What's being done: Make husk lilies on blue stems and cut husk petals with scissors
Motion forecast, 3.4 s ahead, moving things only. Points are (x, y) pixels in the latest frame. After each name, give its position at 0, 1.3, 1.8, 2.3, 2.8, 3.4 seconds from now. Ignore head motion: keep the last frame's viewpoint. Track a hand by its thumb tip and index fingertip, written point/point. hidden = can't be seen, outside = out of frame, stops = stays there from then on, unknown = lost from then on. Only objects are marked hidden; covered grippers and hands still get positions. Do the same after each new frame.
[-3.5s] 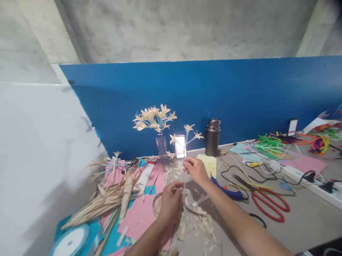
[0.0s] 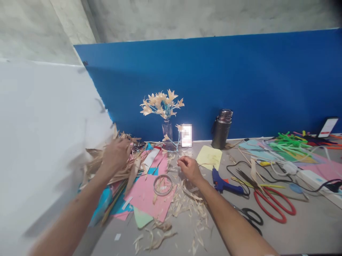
small husk lily sprig on blue stem: (175, 141) (178, 141) (177, 140) (179, 140) (188, 149) (186, 153)
left hand: (132, 146)/(132, 147) (180, 154)/(180, 154) (179, 153)/(179, 152) (179, 152)/(181, 152) (182, 158)/(182, 160) (183, 157)/(184, 157)
right hand: (179, 162)/(178, 165) (179, 163)/(174, 162) (181, 157)/(179, 160) (181, 154)/(181, 158) (191, 147)/(190, 151) (189, 148)/(189, 155)

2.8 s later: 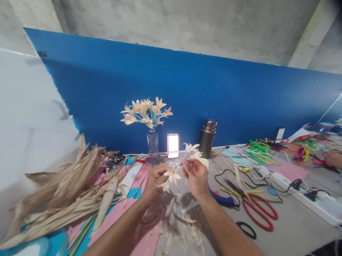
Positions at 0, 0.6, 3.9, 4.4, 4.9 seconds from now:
small husk lily sprig on blue stem: (181, 164) (178, 168) (184, 156) (181, 155) (179, 158)
bundle of dried corn husks: (69, 178) (69, 178) (64, 170) (81, 187) (81, 187)
larger husk lily sprig on blue stems: hidden hidden (90, 142) (69, 104) (90, 136)
left hand: (173, 174)/(173, 177) (174, 173)/(175, 173) (81, 124)/(86, 125) (52, 89)/(57, 88) (82, 162)/(89, 160)
right hand: (184, 161)/(183, 165) (182, 162)/(182, 170) (178, 170)/(178, 172) (175, 171)/(175, 172) (173, 171)/(175, 175)

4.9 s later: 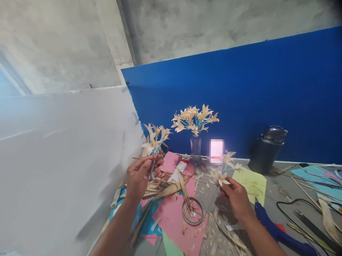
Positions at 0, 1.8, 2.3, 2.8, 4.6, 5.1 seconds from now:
small husk lily sprig on blue stem: (226, 169) outside (238, 221) (234, 187) (228, 175) (223, 174)
larger husk lily sprig on blue stems: (156, 142) (184, 223) (181, 220) (194, 183) (201, 166) (193, 163)
left hand: (152, 162)/(156, 160) outside outside/(203, 252) (225, 230)/(211, 211) (216, 194)/(213, 192) (210, 188)/(202, 184)
right hand: (219, 182)/(221, 185) outside outside/(218, 240) (213, 214)/(214, 209) (214, 187)/(218, 193) (214, 189)/(219, 195)

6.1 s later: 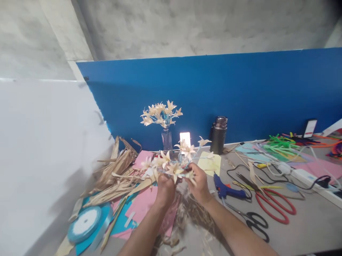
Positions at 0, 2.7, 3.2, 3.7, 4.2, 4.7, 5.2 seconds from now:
small husk lily sprig on blue stem: (193, 154) hidden hidden hidden (200, 122) (197, 124) (195, 130)
larger husk lily sprig on blue stems: (165, 165) hidden hidden hidden (194, 125) (192, 126) (191, 130)

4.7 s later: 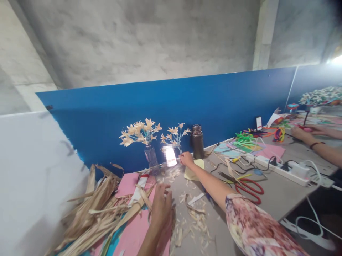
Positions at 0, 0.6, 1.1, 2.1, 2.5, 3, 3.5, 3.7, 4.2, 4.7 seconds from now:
small husk lily sprig on blue stem: (178, 136) (177, 141) stops
left hand: (170, 192)/(171, 187) (170, 192)/(172, 188) (171, 193)/(173, 189) (180, 196)/(181, 195) (175, 190)/(176, 195) (172, 189)/(174, 202) (177, 193)/(179, 203) (178, 193)/(180, 202) (173, 193)/(177, 196) (175, 196)/(178, 200)
right hand: (177, 157)/(178, 157) (178, 157)/(180, 157) (180, 157)/(182, 156) (177, 187)/(174, 190) (175, 189)/(172, 189) (178, 184)/(176, 188) (177, 188)/(175, 192) (176, 188)/(178, 195) (176, 189)/(176, 196) (175, 191)/(181, 202)

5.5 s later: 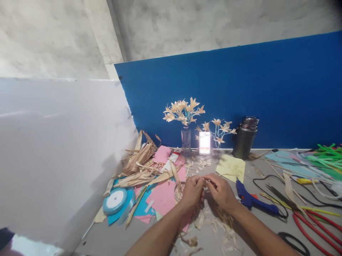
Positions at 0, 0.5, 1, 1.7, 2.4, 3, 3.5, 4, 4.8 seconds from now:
left hand: (204, 178)/(206, 188) (208, 184)/(209, 191) (209, 186)/(210, 188) (206, 179)/(205, 187) (203, 177)/(203, 185) (211, 182)/(210, 189) (214, 189)/(213, 193) (208, 192)/(210, 191) (153, 212)/(154, 207)
right hand: (207, 181)/(201, 182) (209, 181)/(207, 186) (210, 178)/(210, 186) (208, 178)/(208, 186) (207, 179)/(204, 180) (209, 178)/(207, 179) (211, 176)/(209, 177) (208, 179)/(205, 181) (204, 186)/(202, 189)

